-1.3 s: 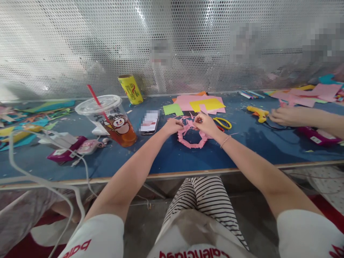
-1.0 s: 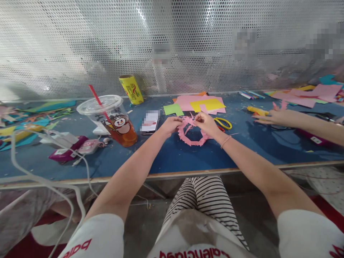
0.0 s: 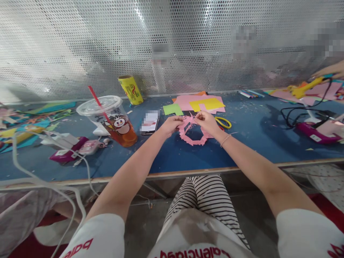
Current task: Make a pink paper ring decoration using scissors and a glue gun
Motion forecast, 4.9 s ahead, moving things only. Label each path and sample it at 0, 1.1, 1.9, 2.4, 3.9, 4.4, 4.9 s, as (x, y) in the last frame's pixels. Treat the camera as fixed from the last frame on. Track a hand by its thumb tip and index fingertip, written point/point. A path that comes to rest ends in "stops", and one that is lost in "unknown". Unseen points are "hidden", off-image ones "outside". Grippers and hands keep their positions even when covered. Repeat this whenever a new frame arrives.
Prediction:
pink folded paper ring: (193, 131) (193, 131) (194, 130) (190, 126) (187, 126) (192, 128) (194, 128)
left hand: (185, 124)/(184, 122) (187, 123)/(185, 122) (190, 121)/(187, 121) (185, 114)/(182, 117) (178, 113)/(176, 116) (188, 118)/(185, 117) (189, 121)/(186, 118)
right hand: (195, 120)/(196, 119) (195, 119)/(195, 119) (195, 118)/(195, 118) (200, 112)/(199, 112) (192, 119)/(191, 114) (196, 115)/(195, 117) (197, 115)/(197, 117)

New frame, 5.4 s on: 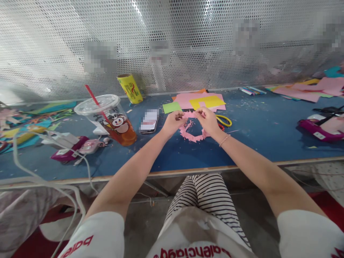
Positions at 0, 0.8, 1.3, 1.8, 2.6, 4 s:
pink folded paper ring: (193, 127) (193, 127) (193, 128) (188, 127) (186, 124) (187, 123)
left hand: (189, 120)/(185, 117) (189, 121)/(186, 117) (188, 117)/(187, 117) (183, 113)/(182, 115) (178, 111)/(175, 111) (180, 111)/(178, 112)
right hand: (195, 113)/(196, 116) (195, 114)/(194, 115) (195, 114)/(193, 115) (195, 118)/(195, 110) (196, 120)/(197, 109) (196, 119)/(196, 112)

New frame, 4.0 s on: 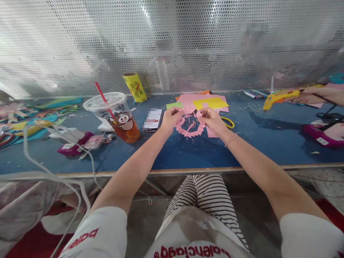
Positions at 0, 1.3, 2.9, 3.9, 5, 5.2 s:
pink folded paper ring: (190, 123) (190, 129) (190, 129) (191, 132) stops
yellow hot glue gun: (281, 97) (258, 108) (243, 85) (208, 112) (205, 114) (205, 114)
left hand: (184, 111)/(182, 112) (176, 118)/(174, 116) (182, 120)/(184, 120) (184, 131)/(187, 132) stops
right hand: (199, 119)/(199, 113) (254, 107)/(255, 99) (238, 95)/(242, 92) (209, 119)/(213, 114) stops

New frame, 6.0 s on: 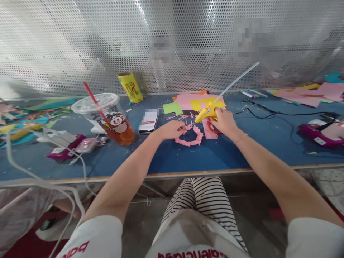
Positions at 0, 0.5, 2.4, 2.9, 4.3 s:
yellow hot glue gun: (207, 113) (206, 115) hidden (256, 116) (256, 116)
left hand: (181, 132)/(183, 133) (181, 131)/(183, 133) (183, 119)/(187, 115) (188, 122)/(189, 110) (183, 124)/(183, 121)

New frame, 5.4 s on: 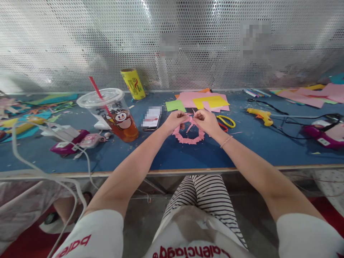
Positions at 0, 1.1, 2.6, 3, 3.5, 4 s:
pink folded paper ring: (189, 130) (189, 127) (190, 124) stops
left hand: (189, 117)/(187, 119) (188, 116)/(185, 116) (185, 112)/(181, 113) (185, 113)/(182, 113) (188, 112)/(184, 114) (189, 114)/(186, 114)
right hand: (195, 119)/(195, 119) (196, 121)/(194, 116) (196, 116)/(197, 114) (195, 116)/(196, 114) (197, 111)/(198, 115) (198, 110)/(199, 115)

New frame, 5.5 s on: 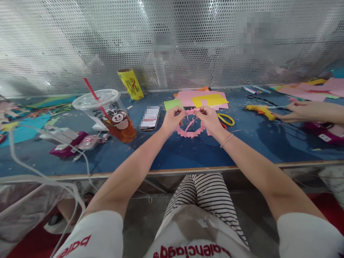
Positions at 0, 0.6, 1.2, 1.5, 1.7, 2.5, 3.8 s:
left hand: (186, 114)/(184, 115) (186, 114)/(185, 115) (185, 112)/(182, 113) (183, 110)/(179, 111) (183, 113)/(180, 112) (187, 115)/(191, 107) (186, 115)/(193, 107)

